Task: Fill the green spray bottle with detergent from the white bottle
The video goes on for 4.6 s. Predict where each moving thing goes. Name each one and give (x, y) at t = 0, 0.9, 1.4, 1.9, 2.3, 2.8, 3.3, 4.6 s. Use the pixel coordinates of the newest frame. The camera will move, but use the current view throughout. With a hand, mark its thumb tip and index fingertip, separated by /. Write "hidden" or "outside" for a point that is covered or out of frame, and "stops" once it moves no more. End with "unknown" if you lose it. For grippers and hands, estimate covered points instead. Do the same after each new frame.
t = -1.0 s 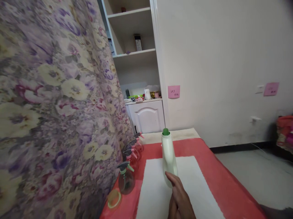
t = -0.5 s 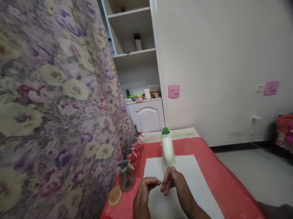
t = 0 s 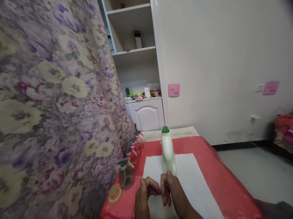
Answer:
green spray bottle: (126, 178) (126, 178) (126, 178) (126, 178) (126, 178) (133, 181) (140, 185) (182, 205)
gray and green spray head with tube: (124, 164) (124, 164) (124, 164) (124, 164) (124, 164) (129, 164) (133, 165) (175, 178)
left hand: (142, 178)/(157, 193) (138, 173)/(153, 191) (139, 171)/(152, 190) (138, 171)/(152, 189) (143, 179)/(145, 184) unknown

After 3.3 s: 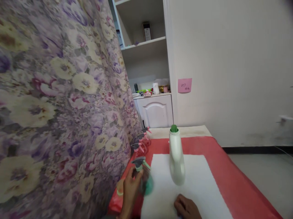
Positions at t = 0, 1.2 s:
green spray bottle: (146, 183) (191, 213)
gray and green spray head with tube: (140, 162) (185, 184)
left hand: (143, 170)/(140, 167) (183, 196)/(185, 188)
right hand: (174, 202)/(177, 208) (194, 203)/(180, 199)

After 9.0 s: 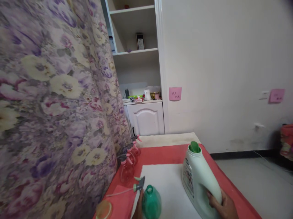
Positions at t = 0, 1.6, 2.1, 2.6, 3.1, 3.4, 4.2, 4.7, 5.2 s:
white detergent bottle: (200, 182) (199, 179) (198, 175) (201, 185) (197, 191) (198, 187) (197, 185) (198, 184) (198, 183)
right hand: (207, 191)/(210, 194) (206, 189)/(209, 190) (206, 179)/(213, 193) (207, 181)/(209, 189) (200, 191)/(204, 193) (198, 191)/(202, 191) (196, 185)/(200, 183) stops

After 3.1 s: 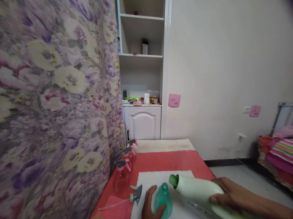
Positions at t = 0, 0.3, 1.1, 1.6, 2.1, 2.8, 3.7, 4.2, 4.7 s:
white detergent bottle: (206, 198) (207, 194) (206, 192) (206, 190) (206, 189) (205, 187) stops
left hand: (161, 203)/(156, 187) (165, 194)/(166, 180) (166, 190)/(168, 182) (166, 190)/(169, 183) stops
right hand: (211, 198)/(212, 200) (209, 197)/(211, 197) (205, 191)/(208, 189) (204, 193)/(207, 188) (204, 192)/(208, 189) (204, 190)/(206, 186) stops

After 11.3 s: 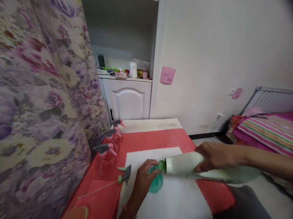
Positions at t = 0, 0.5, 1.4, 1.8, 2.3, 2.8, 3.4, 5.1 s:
white detergent bottle: (202, 167) (203, 168) (203, 178) (200, 168) (188, 150) (180, 146) (181, 147) (174, 146)
left hand: (158, 171)/(159, 167) (158, 171)/(159, 167) (158, 170)/(158, 165) (156, 168)/(159, 164) (153, 167)/(154, 162) (151, 166)/(150, 161) (142, 170)/(141, 164) (143, 198)/(141, 184)
right hand: (201, 173)/(203, 166) (201, 173)/(203, 166) (202, 179)/(202, 175) (205, 159)/(207, 163) (200, 145)/(201, 155) (186, 147)/(187, 154) (184, 150)/(187, 156) (182, 164)/(184, 158)

